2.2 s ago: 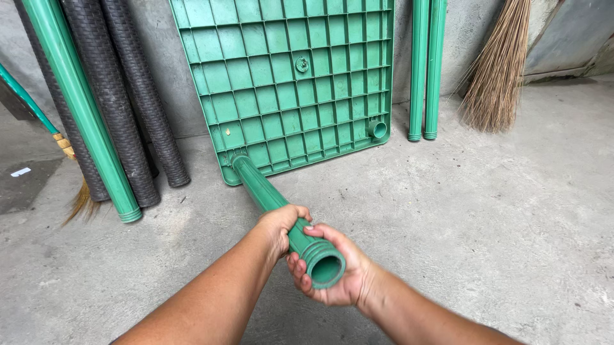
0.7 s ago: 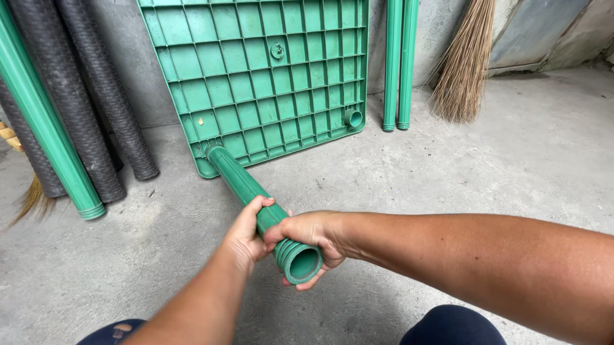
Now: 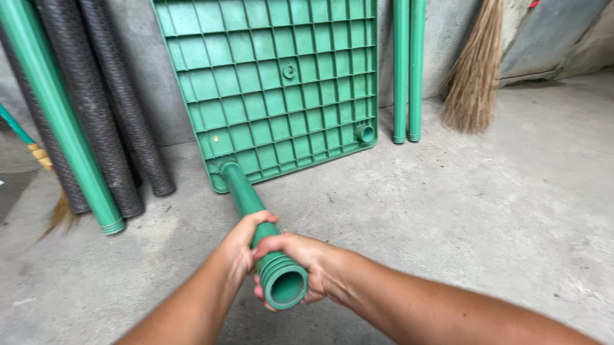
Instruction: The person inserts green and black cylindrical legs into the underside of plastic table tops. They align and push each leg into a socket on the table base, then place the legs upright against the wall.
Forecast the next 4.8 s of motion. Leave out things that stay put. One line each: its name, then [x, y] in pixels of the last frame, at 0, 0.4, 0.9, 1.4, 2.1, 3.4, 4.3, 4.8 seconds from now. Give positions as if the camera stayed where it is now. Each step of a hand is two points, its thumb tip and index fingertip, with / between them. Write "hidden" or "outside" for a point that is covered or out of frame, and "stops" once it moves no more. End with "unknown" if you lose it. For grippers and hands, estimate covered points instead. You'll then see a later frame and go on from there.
green plastic table leg: [252, 211] [255, 212] [256, 212] [261, 205] [261, 207] [261, 203] [261, 193] [257, 188]
left hand: [273, 217]/[279, 229] [286, 222]/[283, 237] [274, 214]/[278, 219] [299, 212]/[290, 227] [294, 211]/[293, 221] [292, 214]/[292, 222] [288, 202]/[288, 213] [277, 195]/[277, 205]
right hand: [254, 251]/[256, 263] [259, 272]/[267, 278] [278, 243]/[281, 265] [283, 240]/[281, 256] [296, 216]/[289, 252] [282, 238]/[276, 263] [289, 203]/[264, 230] [271, 202]/[258, 221]

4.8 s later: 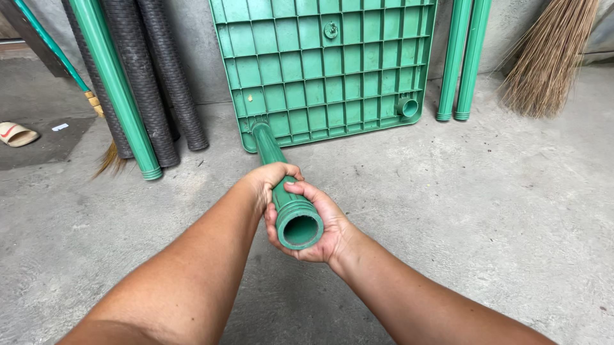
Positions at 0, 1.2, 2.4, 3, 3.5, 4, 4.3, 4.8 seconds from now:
green plastic table leg: [276, 167] [281, 182] [276, 186] [278, 175] [277, 169] [276, 184] [283, 190] [282, 197]
left hand: [299, 175]/[298, 184] [308, 195]/[307, 206] [319, 194]/[316, 204] [310, 178]/[302, 197] [292, 170]/[304, 184] [310, 191]/[321, 205] [315, 194]/[304, 204] [315, 200]/[306, 212]
right hand: [287, 185]/[272, 204] [280, 217]/[272, 238] [293, 252]/[313, 246] [289, 226]/[298, 236] [294, 193]/[281, 221] [296, 255]/[319, 255] [291, 253]/[330, 235] [305, 271]/[330, 255]

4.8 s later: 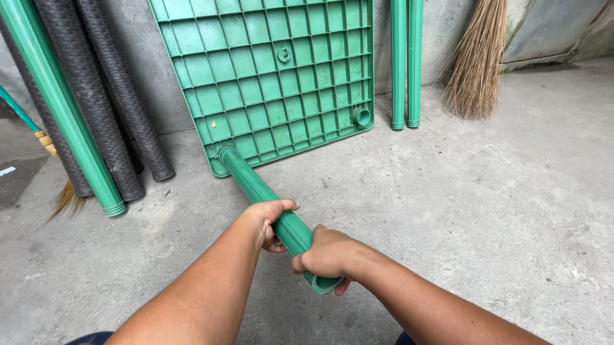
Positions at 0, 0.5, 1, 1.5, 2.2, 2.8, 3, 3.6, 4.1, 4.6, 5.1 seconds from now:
green plastic table leg: [268, 204] [277, 174] [274, 123] [296, 132] [311, 123] [297, 136] [296, 133] [296, 132] [293, 128] [283, 138] outside
left hand: [299, 205]/[292, 217] [315, 178]/[309, 188] [328, 178]/[295, 165] [328, 216]/[299, 192] [307, 124]/[266, 86] [315, 91]/[279, 64] [316, 85]/[280, 58] [314, 80]/[281, 54] [308, 77]/[276, 54] [301, 102]/[266, 80] outside
right hand: [296, 268]/[318, 253] [334, 245]/[341, 225] [333, 225]/[343, 199] [286, 118]/[320, 100] [299, 160]/[310, 136] [282, 133]/[291, 108] [275, 127]/[288, 103] [277, 115]/[288, 98] [275, 113]/[286, 98] [293, 130]/[309, 114] outside

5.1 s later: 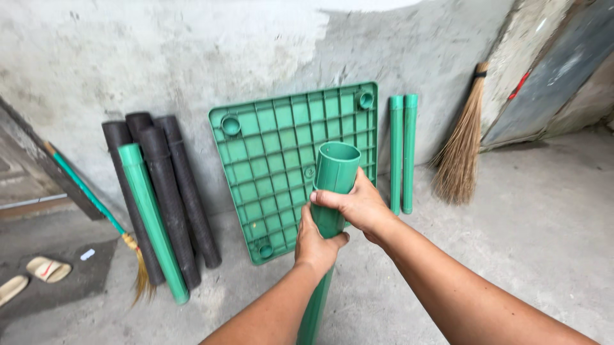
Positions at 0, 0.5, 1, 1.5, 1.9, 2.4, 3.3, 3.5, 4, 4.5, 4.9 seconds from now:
green plastic table leg: [320, 259] hidden outside [511, 39] [478, 47] [455, 63] [440, 72] [438, 69] [449, 74] stops
left hand: [348, 236]/[315, 200] [414, 224]/[373, 174] [457, 160]/[424, 137] [438, 138]/[415, 123] [421, 123]/[400, 116] [419, 113]/[399, 109] [411, 111]/[393, 107] [408, 109]/[390, 111] [407, 115]/[386, 114] [411, 69]/[392, 79] [357, 16]/[364, 44]
right hand: [312, 194]/[331, 167] [392, 168]/[404, 147] [453, 141]/[457, 117] [441, 123]/[450, 112] [428, 119]/[436, 111] [412, 129]/[418, 121] [405, 124]/[411, 118] [399, 121]/[413, 115] [401, 122]/[414, 119] [405, 64]/[392, 87] outside/[373, 8]

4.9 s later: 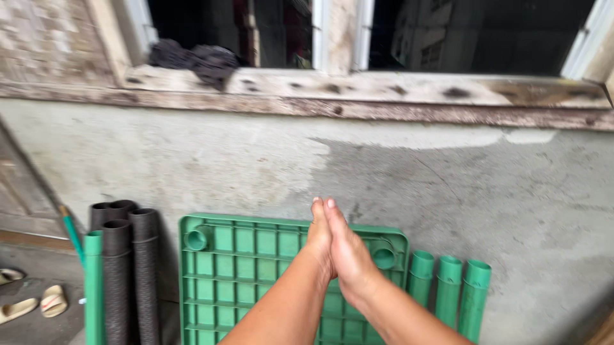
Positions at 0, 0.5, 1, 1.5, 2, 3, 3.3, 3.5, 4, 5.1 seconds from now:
green plastic table leg: [93, 302] [93, 302] [93, 302] [93, 302] [93, 302] [93, 302] [93, 302] [93, 302] [114, 289] [121, 306]
left hand: [316, 202]/[338, 220] [224, 198]/[216, 189] [96, 201]/[130, 198] outside/[34, 244] [3, 198]/[35, 206] [64, 221]/[72, 230] [74, 227]/[82, 235] [77, 228]/[83, 236] [83, 228]/[88, 235] [109, 237]/[116, 242]
right hand: [337, 204]/[321, 206] [264, 133]/[225, 159] [139, 236]/[142, 262] outside [16, 216]/[29, 227] [145, 224]/[158, 221] [146, 230]/[163, 221] [137, 227]/[146, 215] [120, 256]/[132, 236] [150, 270]/[159, 271]

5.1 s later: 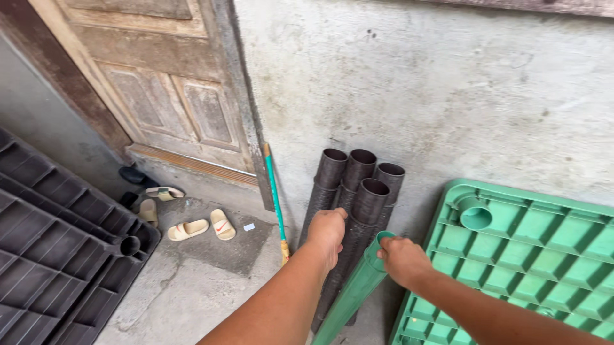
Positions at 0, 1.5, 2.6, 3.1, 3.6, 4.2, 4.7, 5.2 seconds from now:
green plastic table leg: [355, 292] [397, 235] [404, 244] [404, 244] [404, 244] hidden hidden hidden
black woven-texture table leg: [355, 244] [354, 243] [345, 272] [309, 278] [240, 260] [123, 239] [92, 206] [92, 200]
left hand: [343, 212]/[340, 213] [365, 198]/[361, 201] [381, 238]/[369, 227] [294, 235]/[278, 227] [54, 256]/[69, 253] outside outside outside/[10, 200]
right hand: [379, 252]/[386, 252] [419, 201]/[417, 177] [394, 229]/[399, 204] [328, 267]/[338, 230] [203, 338]/[230, 255] outside/[22, 261] [100, 282]/[109, 204] [60, 243]/[88, 203]

